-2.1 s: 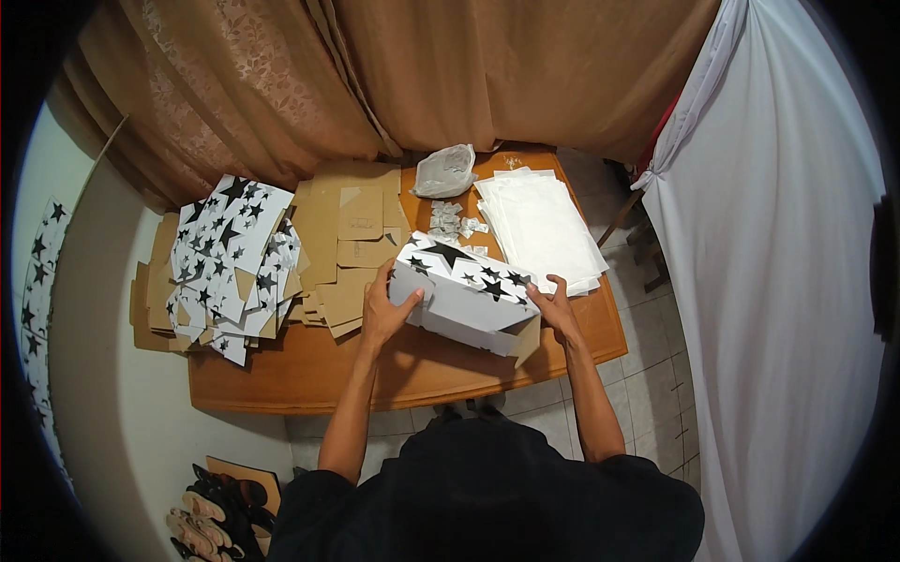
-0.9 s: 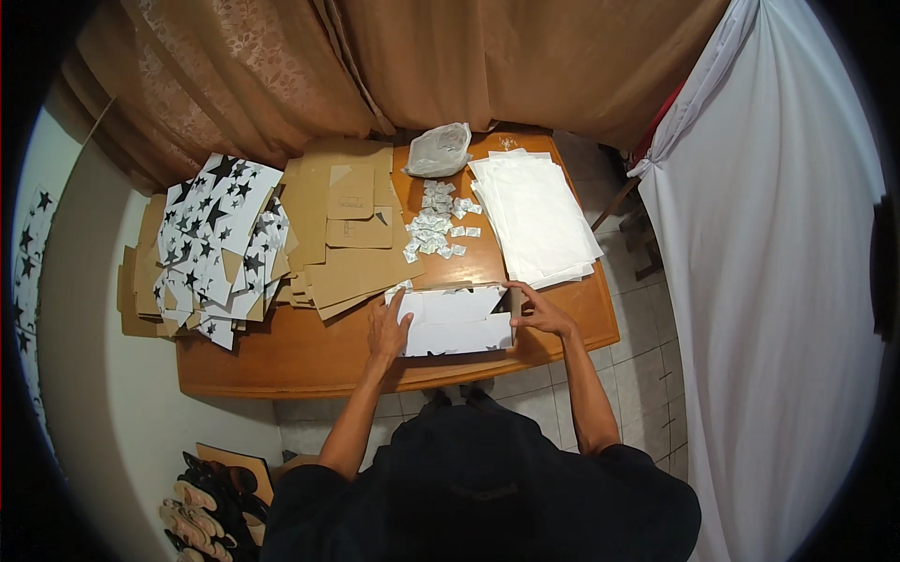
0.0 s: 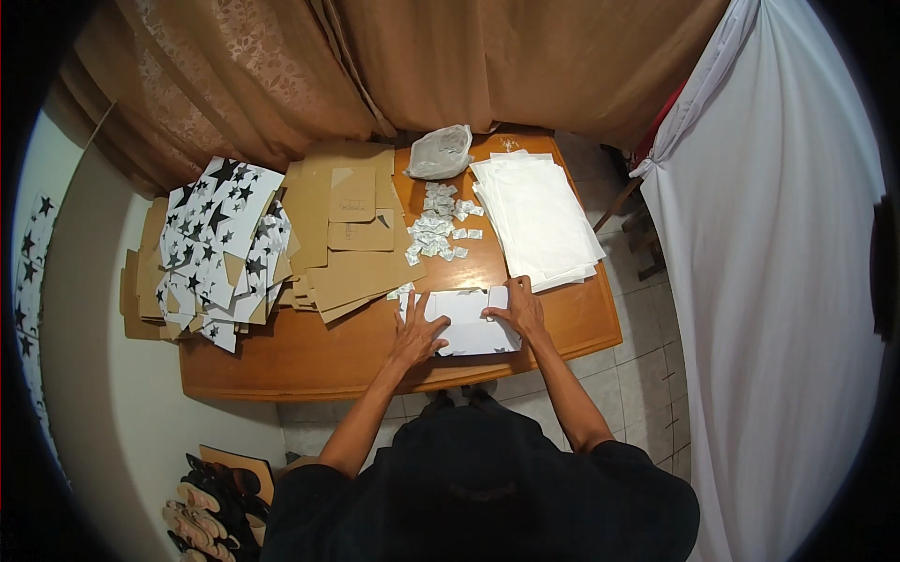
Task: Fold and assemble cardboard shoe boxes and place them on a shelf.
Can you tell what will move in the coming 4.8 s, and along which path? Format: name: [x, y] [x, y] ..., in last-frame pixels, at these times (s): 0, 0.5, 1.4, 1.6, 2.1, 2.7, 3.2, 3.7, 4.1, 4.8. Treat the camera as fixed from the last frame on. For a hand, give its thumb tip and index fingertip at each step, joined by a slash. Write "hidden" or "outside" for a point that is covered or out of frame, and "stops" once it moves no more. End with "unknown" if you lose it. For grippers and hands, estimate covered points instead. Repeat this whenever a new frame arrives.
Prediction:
white shoe box with black stars: [464, 322] [465, 322] [460, 326] [462, 324] [462, 306] [459, 263] [452, 293] [450, 308] [450, 309] [445, 313]
left hand: [444, 347]/[446, 325] [444, 345]/[434, 295] [436, 342]/[417, 295] [434, 338]/[419, 294] [407, 297]/[399, 294] [399, 301]/[381, 281] [409, 345]/[395, 313] [414, 351]/[399, 333] [405, 344]/[399, 336] [405, 352]/[394, 346]
right hand: [483, 315]/[507, 288] [483, 322]/[506, 290] [500, 312]/[505, 288] [501, 312]/[506, 284] [504, 303]/[521, 277] [522, 291]/[556, 251] [509, 328]/[521, 302] [496, 340]/[511, 310] [500, 332]/[508, 313] [499, 334]/[503, 314]

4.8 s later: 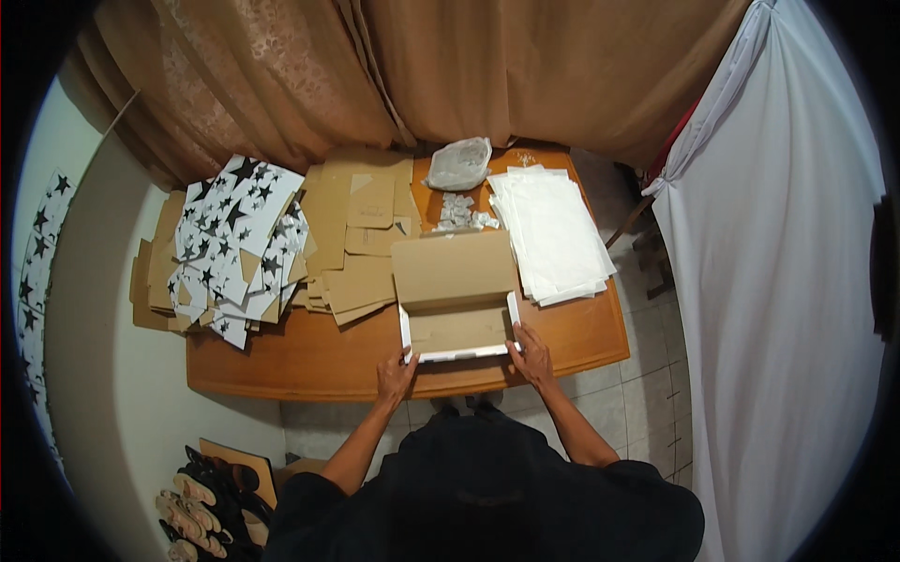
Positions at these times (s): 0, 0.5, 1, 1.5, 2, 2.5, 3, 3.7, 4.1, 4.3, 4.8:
white tissue paper sheet: [553, 232] [553, 232] [553, 232] [553, 232] [553, 235] [555, 232] [574, 223] [593, 279] [578, 321] [540, 329] [461, 302]
left hand: [417, 356]/[406, 350] [416, 352]/[404, 343] [526, 299]/[524, 299] [543, 274]/[535, 275] [527, 267]/[513, 255] [529, 257]/[518, 239] [553, 231]/[545, 223] [492, 288]/[514, 298] [460, 301]/[500, 314] [458, 304]/[510, 321] [404, 313]/[414, 304]
right hand: [510, 344]/[516, 324] [514, 342]/[524, 321] [574, 302]/[586, 288] [587, 278]/[593, 264] [579, 266]/[588, 249] [575, 262]/[582, 256] [593, 246]/[580, 255] [606, 277]/[603, 259] [583, 312]/[580, 278] [560, 318]/[545, 287] [528, 284]/[521, 282]

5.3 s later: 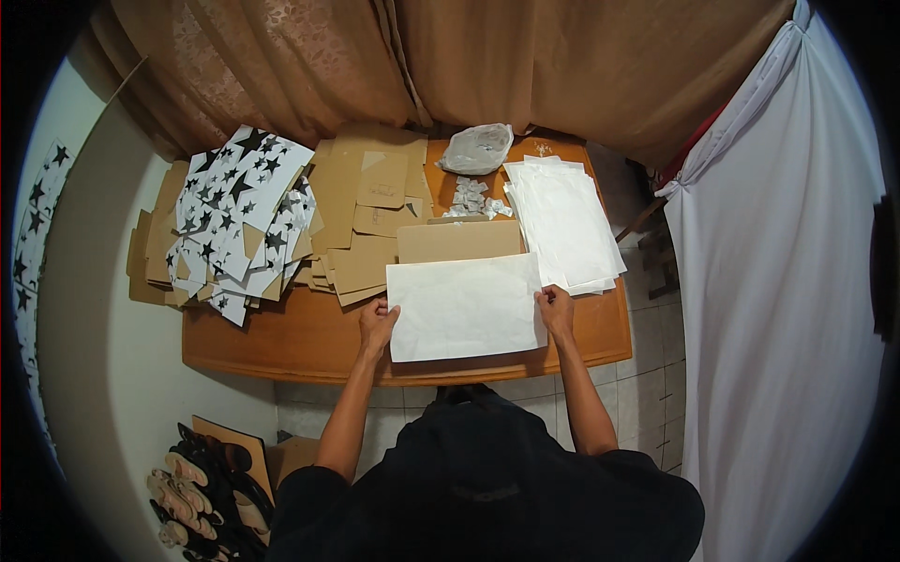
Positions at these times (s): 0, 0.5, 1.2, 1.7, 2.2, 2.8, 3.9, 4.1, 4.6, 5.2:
white shoe box with black stars: [460, 246] [460, 246] [460, 246] [460, 246] [460, 246] [460, 246] [460, 246] [460, 246] [460, 246] [437, 305]
white tissue paper sheet: [465, 306] [466, 305] [462, 318] [462, 323] [465, 322] [463, 323] [458, 323] [464, 322] [460, 320] [396, 326]
left hand: [398, 309]/[395, 310] [412, 309]/[401, 296] [442, 336]/[441, 306] [441, 341]/[444, 309] [438, 332]/[448, 311] [434, 336]/[447, 308] [441, 329]/[439, 322] [440, 334]/[438, 318] [445, 319]/[442, 308] [394, 333]/[381, 316]
right hand: [537, 293]/[542, 295] [525, 302]/[534, 285] [484, 320]/[478, 300] [484, 321]/[479, 298] [484, 323]/[479, 310] [487, 332]/[482, 302] [482, 319]/[483, 308] [488, 316]/[485, 295] [486, 312]/[481, 300] [498, 305]/[500, 283]

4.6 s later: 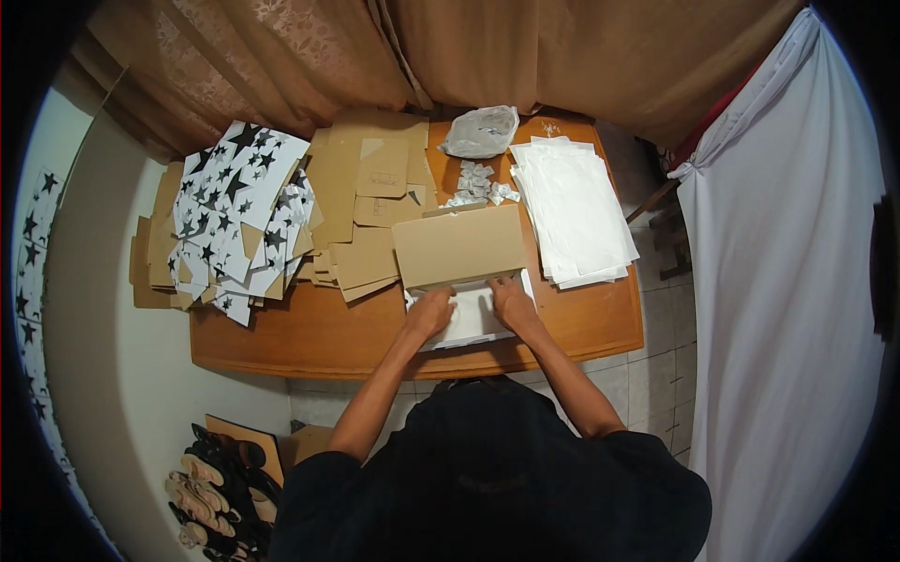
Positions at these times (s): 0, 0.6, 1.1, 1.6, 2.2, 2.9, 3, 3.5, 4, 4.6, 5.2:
white shoe box with black stars: [467, 298] [447, 301] [408, 306] stops
white tissue paper sheet: [470, 313] [405, 319] stops
small silica gel packet: hidden hidden [491, 238] [491, 238] [499, 239] [501, 242] [499, 243] [440, 294] [406, 314] [410, 325] [410, 325]
left hand: [454, 311]/[451, 299] [402, 325]/[389, 309] [370, 339]/[353, 324] [465, 269]/[459, 257] [485, 249]/[485, 241] [492, 242]/[493, 238] [492, 243]/[492, 239] [438, 298]/[434, 294] [402, 317]/[396, 311] [402, 341]/[401, 337] [392, 314]/[390, 310]
right hand: [496, 302]/[491, 290] [509, 296]/[510, 273] [465, 296]/[462, 273] [505, 271]/[509, 257] [501, 250]/[504, 239] [504, 245]/[504, 243] [502, 247]/[503, 245] [447, 296]/[445, 293] [416, 313]/[414, 305] [435, 333]/[433, 328] [433, 313]/[430, 304]

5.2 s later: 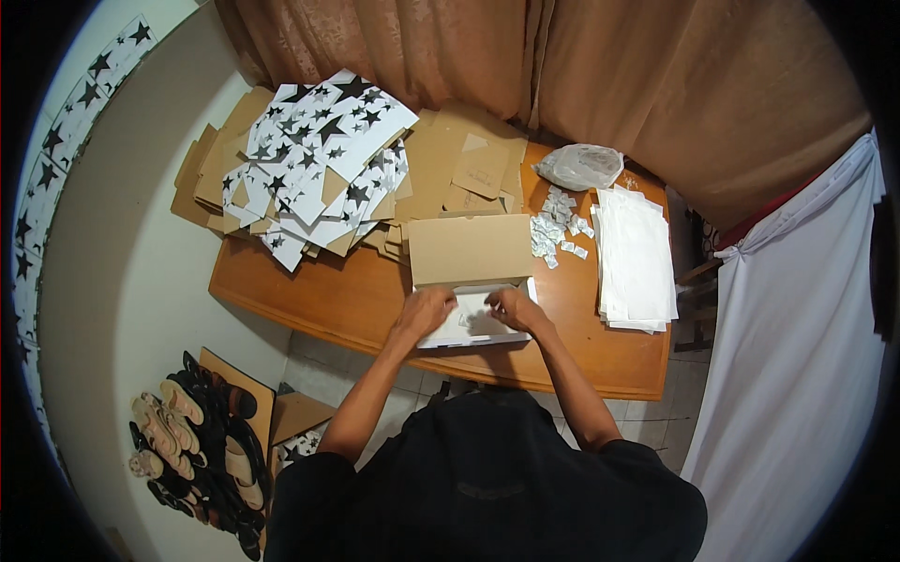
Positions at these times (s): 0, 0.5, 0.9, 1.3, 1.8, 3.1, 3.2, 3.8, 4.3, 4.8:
left hand: [453, 306]/[451, 301] [458, 225]/[457, 206] [463, 275]/[460, 268] [466, 336]/[466, 319] [462, 337]/[465, 328] [457, 337]/[464, 330] [457, 337]/[463, 331] [454, 341]/[460, 331] [467, 338]/[466, 330] [467, 337]/[465, 332]
right hand: [491, 316]/[488, 306] [492, 233]/[492, 204] [493, 277]/[493, 268] [496, 335]/[493, 321] [494, 335]/[486, 329] [490, 342]/[487, 330] [489, 343]/[486, 331] [493, 339]/[487, 329] [488, 342]/[484, 331] [485, 344]/[483, 330]

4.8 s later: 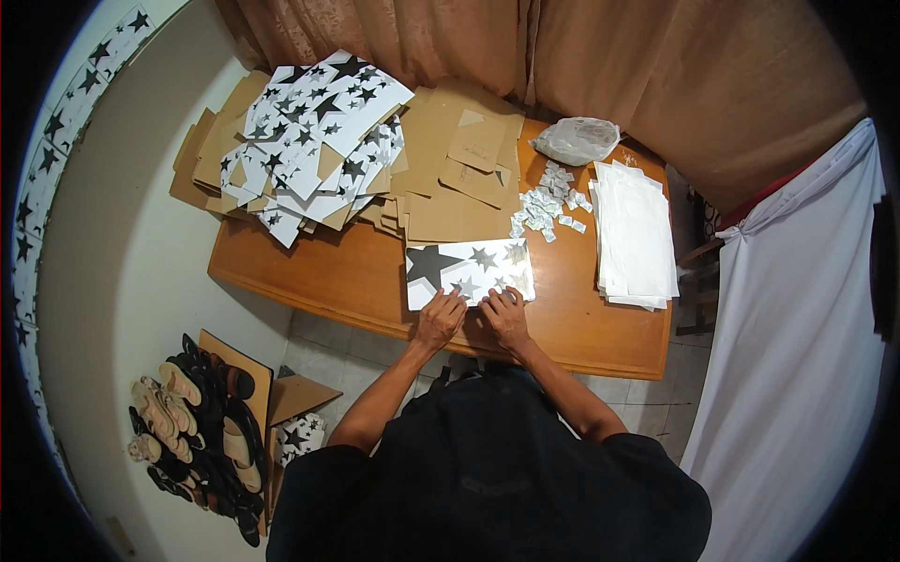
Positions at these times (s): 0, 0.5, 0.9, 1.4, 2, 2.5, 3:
white shoe box with black stars: [470, 275] [470, 273] [459, 276] [456, 291] [439, 340] [270, 409] hidden
left hand: [465, 310]/[464, 305] [465, 311]/[465, 305] [495, 324]/[486, 313] [514, 328]/[478, 323] [462, 388]/[425, 387] [346, 469]/[294, 488] [160, 526]/[126, 534]
right hand: [484, 318]/[482, 304] [485, 316]/[483, 303] [515, 257]/[513, 240] [517, 274]/[511, 241] [489, 329]/[469, 291] [374, 374]/[327, 322] [139, 412]/[54, 369]

